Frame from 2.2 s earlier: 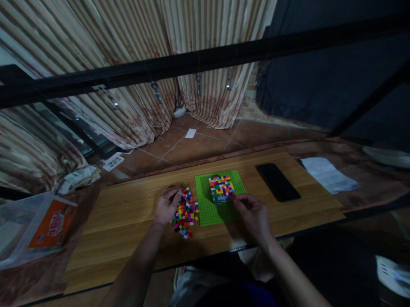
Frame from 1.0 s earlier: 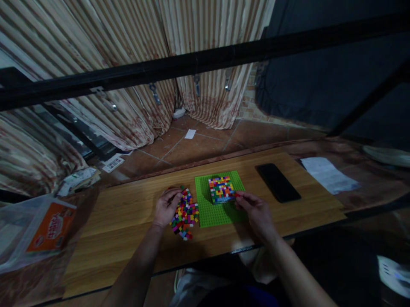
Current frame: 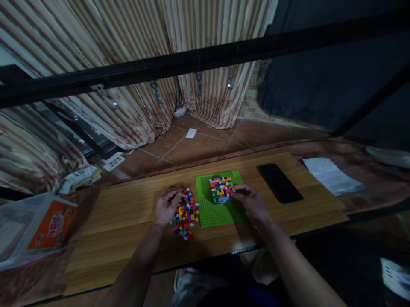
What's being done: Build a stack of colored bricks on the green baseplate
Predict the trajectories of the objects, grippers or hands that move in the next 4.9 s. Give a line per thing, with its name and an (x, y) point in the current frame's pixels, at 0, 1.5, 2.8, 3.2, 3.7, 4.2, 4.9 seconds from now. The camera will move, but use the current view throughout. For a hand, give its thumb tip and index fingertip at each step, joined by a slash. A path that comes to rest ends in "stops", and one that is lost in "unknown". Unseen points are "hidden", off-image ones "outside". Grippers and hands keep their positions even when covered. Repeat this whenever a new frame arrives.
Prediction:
small pink brick: hidden hidden hidden hidden (191, 208) (204, 216) (200, 232)
small dark brick: hidden hidden hidden hidden (194, 208) (211, 216) (239, 192)
left hand: (181, 194)/(184, 192) (184, 189)/(189, 190) (177, 193)/(183, 188) (177, 196)/(184, 189) (191, 212)/(196, 207) (207, 221)/(211, 215) (200, 236)/(201, 231)
right hand: (229, 192)/(233, 191) (244, 199)/(244, 201) (188, 199)/(186, 201) (187, 201)/(183, 201) (195, 209)/(188, 207) (215, 217)/(204, 210) (241, 194)/(235, 192)

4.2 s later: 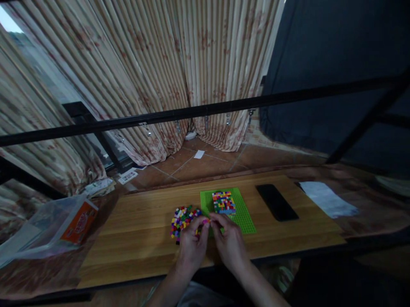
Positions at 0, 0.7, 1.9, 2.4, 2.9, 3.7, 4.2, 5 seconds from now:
small pink brick: (206, 222) (201, 239) (204, 240) (203, 238) (204, 236) (203, 238) (203, 239) hidden
small dark brick: (211, 222) (237, 206) (234, 202) hidden hidden hidden hidden hidden
left hand: (208, 225)/(211, 222) (201, 242)/(202, 239) stops
right hand: (214, 222)/(206, 216) (239, 208)/(234, 206) (234, 205)/(235, 203) (229, 215)/(228, 213) (209, 239)/(200, 234) (233, 219)/(229, 218) (235, 209)/(232, 208) (235, 207)/(236, 207)

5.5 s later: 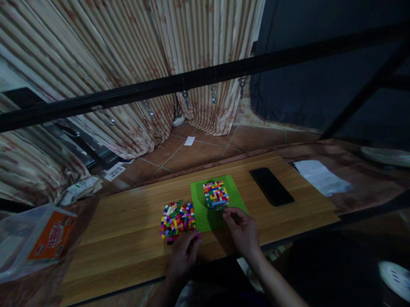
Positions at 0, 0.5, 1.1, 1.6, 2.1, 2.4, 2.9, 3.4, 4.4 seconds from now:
small pink brick: hidden (200, 238) (201, 235) (207, 228) (230, 210) (228, 201) (225, 198) stops
right hand: (223, 214)/(223, 212) (201, 240)/(198, 240) (201, 235)/(199, 235) (208, 228)/(206, 227) (230, 212)/(230, 210) (232, 206)/(229, 203) (227, 201)/(223, 200) (228, 202)/(222, 199) (225, 196)/(225, 199)

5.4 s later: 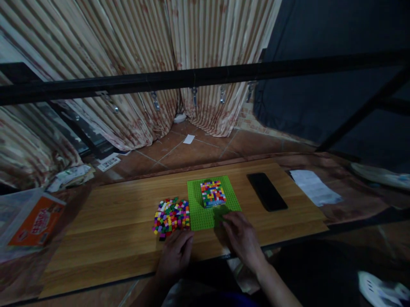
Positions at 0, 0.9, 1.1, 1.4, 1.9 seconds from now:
right hand: (226, 221)/(222, 217) (224, 203)/(220, 202) (223, 201)/(221, 200) (224, 199)/(222, 199) (228, 198)/(226, 197)

